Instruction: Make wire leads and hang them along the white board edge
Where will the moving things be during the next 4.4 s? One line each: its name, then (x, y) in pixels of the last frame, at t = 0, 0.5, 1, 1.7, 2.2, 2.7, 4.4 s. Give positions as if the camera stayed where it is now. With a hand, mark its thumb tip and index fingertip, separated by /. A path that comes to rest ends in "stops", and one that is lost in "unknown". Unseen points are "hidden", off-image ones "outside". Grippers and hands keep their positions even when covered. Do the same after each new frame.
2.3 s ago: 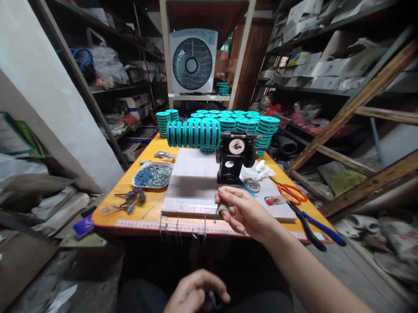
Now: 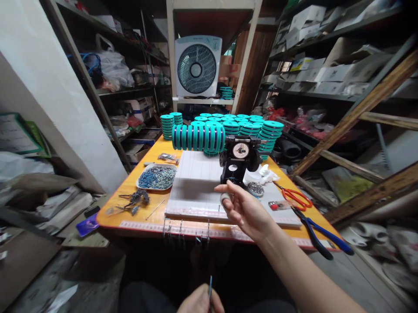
thin wire lead with dark fittings: (211, 287) (203, 296) (212, 267) (224, 233) (219, 267) (215, 265) (219, 265)
right hand: (227, 183)/(217, 190) (205, 287)/(202, 289) (214, 289)/(216, 291) (227, 171)/(227, 185) (227, 170)/(227, 185) (228, 169)/(228, 184) (219, 250)/(218, 254)

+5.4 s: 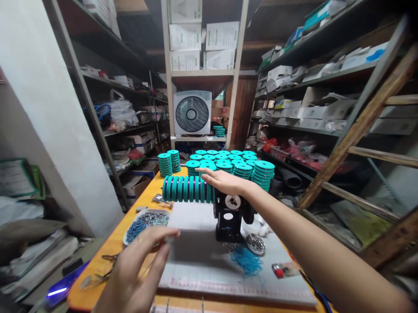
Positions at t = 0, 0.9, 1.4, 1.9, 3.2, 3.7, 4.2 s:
right hand: (203, 177)/(196, 169) (194, 172)/(203, 182) (193, 174)/(195, 171) (193, 173)/(203, 178) (200, 184)/(198, 186) (197, 187)/(195, 189) (200, 183)/(198, 186)

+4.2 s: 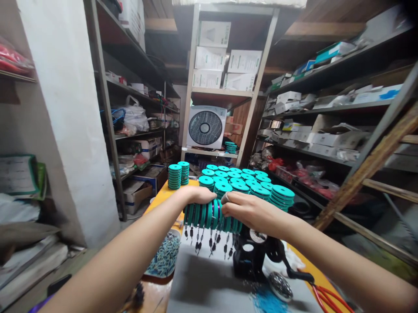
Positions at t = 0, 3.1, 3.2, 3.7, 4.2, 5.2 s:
right hand: (231, 212)/(226, 213) (217, 193)/(213, 195) (226, 191)/(220, 191) (226, 196)/(227, 207) (229, 188)/(230, 191) unknown

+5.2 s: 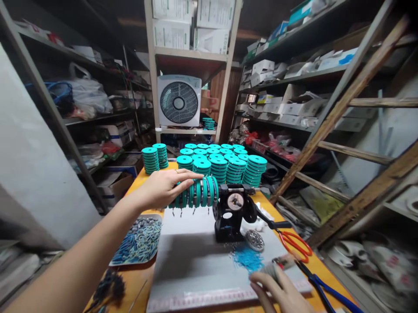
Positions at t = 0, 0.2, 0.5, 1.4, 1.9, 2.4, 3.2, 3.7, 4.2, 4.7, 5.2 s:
row of teal spools on a spindle: (192, 193) (187, 192) (186, 192) (184, 194) (184, 194) (183, 194) (186, 193) (186, 193) (186, 192) (181, 195) (179, 195)
left hand: (193, 182)/(203, 177) (194, 174)/(202, 176) (193, 172)/(202, 174) (193, 174)/(203, 177) (192, 175)/(200, 177) (192, 175)/(200, 178) (193, 175)/(199, 178) (192, 176)/(199, 178) (190, 172)/(187, 177) (190, 176)/(186, 179) (189, 176)/(185, 179)

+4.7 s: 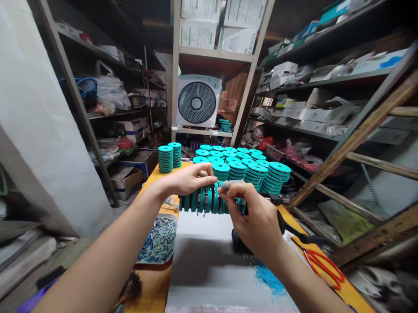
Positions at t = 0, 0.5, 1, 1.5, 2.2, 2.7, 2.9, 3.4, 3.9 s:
left hand: (220, 179)/(211, 182) (219, 179)/(210, 182) (218, 178)/(210, 181) (217, 180)/(211, 183) (218, 181)/(211, 184) (212, 162)/(219, 174) (212, 157)/(220, 170) (195, 215)/(197, 178) (195, 211)/(195, 182)
right hand: (229, 198)/(230, 197) (229, 199)/(226, 200) (226, 204)/(223, 207) (226, 211)/(221, 213) (228, 233)/(216, 218) (265, 263)/(259, 264) (256, 261)/(253, 262) (271, 291)/(259, 276) (199, 194)/(195, 193)

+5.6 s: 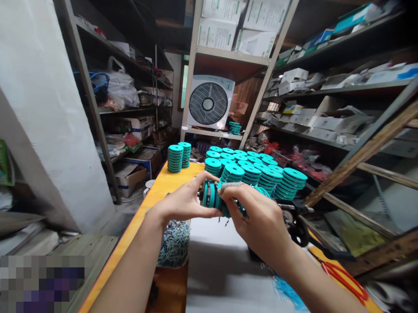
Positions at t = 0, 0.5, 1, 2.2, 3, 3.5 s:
row of teal spools on a spindle: (234, 198) (234, 198) (233, 199) (236, 198) (244, 200) (248, 200)
left hand: (221, 214)/(218, 184) (222, 215)/(219, 184) (219, 218)/(217, 184) (221, 217)/(217, 183) (229, 217)/(229, 182) (229, 227)/(237, 180)
right hand: (229, 198)/(226, 200) (231, 200)/(226, 200) (234, 202)/(225, 205) (232, 217)/(219, 203) (279, 272)/(274, 271) (273, 269)/(268, 268)

